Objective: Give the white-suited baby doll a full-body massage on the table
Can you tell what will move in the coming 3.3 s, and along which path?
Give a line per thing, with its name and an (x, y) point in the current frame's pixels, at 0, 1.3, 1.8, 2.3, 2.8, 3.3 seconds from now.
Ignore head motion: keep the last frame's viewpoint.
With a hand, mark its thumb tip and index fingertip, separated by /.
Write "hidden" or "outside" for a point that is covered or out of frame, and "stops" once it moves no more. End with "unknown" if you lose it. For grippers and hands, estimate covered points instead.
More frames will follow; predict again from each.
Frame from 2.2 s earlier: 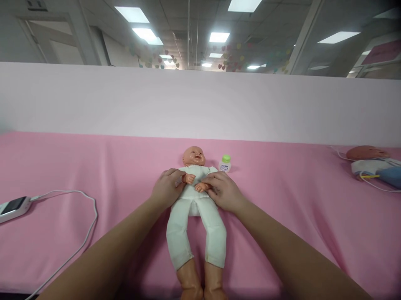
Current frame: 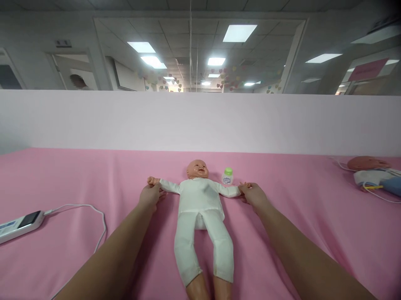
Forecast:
left hand: (161, 184)/(161, 185) (185, 191)/(185, 186) (162, 183)/(161, 183) (172, 180)/(170, 181) (188, 195)/(189, 190) (158, 182)/(151, 180)
right hand: (239, 184)/(243, 183) (219, 192)/(217, 184) (241, 184)/(246, 182) (234, 182)/(241, 172) (215, 201)/(207, 195) (241, 183)/(247, 181)

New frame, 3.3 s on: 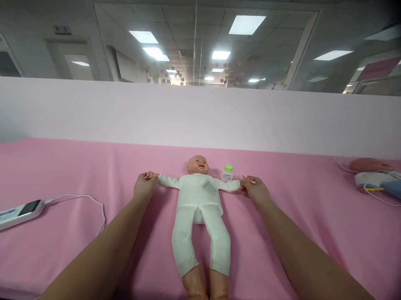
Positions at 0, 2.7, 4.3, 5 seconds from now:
left hand: (158, 176)/(150, 174) (181, 268)/(172, 234) (176, 293)/(170, 267) (201, 219)/(197, 201)
right hand: (241, 180)/(246, 178) (233, 178)/(236, 170) (241, 185)/(246, 181) (210, 199)/(202, 201)

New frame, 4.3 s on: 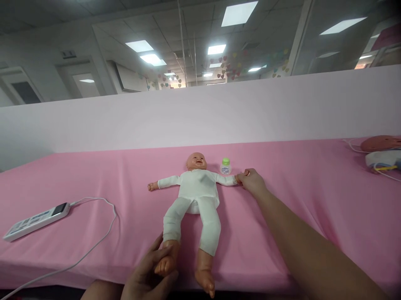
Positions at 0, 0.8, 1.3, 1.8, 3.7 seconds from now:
left hand: (173, 266)/(170, 248) (195, 208)/(193, 193) (179, 273)/(175, 249) (178, 268)/(176, 246) (185, 259)/(183, 237)
right hand: (238, 176)/(243, 172) (207, 191)/(200, 193) (235, 171)/(241, 165) unknown

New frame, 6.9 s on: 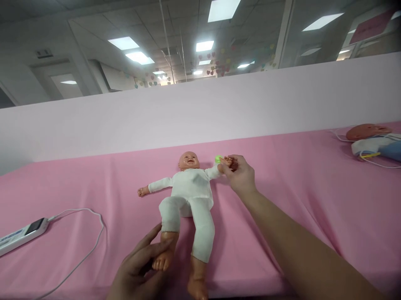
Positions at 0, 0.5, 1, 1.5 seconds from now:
left hand: (170, 262)/(170, 239) (183, 229)/(182, 213) unknown
right hand: (222, 165)/(227, 160) (197, 186)/(197, 185) (236, 168)/(240, 169) (229, 160)/(234, 157)

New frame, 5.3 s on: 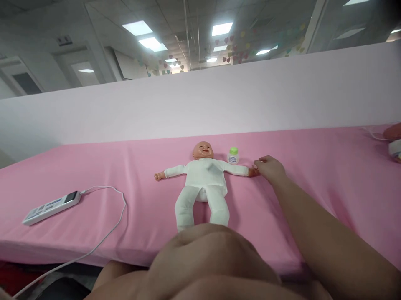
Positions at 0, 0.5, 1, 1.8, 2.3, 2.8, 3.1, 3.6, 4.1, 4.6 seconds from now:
right hand: (256, 162)/(261, 160) (256, 163)/(261, 161) (257, 163)/(261, 161) (249, 157)/(249, 155) (209, 276)/(216, 225) unknown

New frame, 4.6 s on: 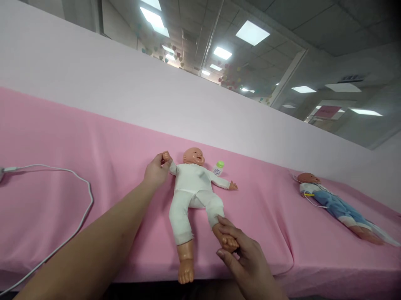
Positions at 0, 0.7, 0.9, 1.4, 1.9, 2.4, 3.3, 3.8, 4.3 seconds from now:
left hand: (169, 160)/(169, 158) (188, 176)/(192, 169) (181, 170)/(184, 165) unknown
right hand: (220, 250)/(216, 228) (210, 201)/(211, 189) (222, 223)/(224, 209) (221, 265)/(218, 245) (221, 228)/(223, 211) (206, 203)/(208, 190) (215, 258)/(213, 238) (209, 203)/(210, 191) (208, 204)/(210, 187)

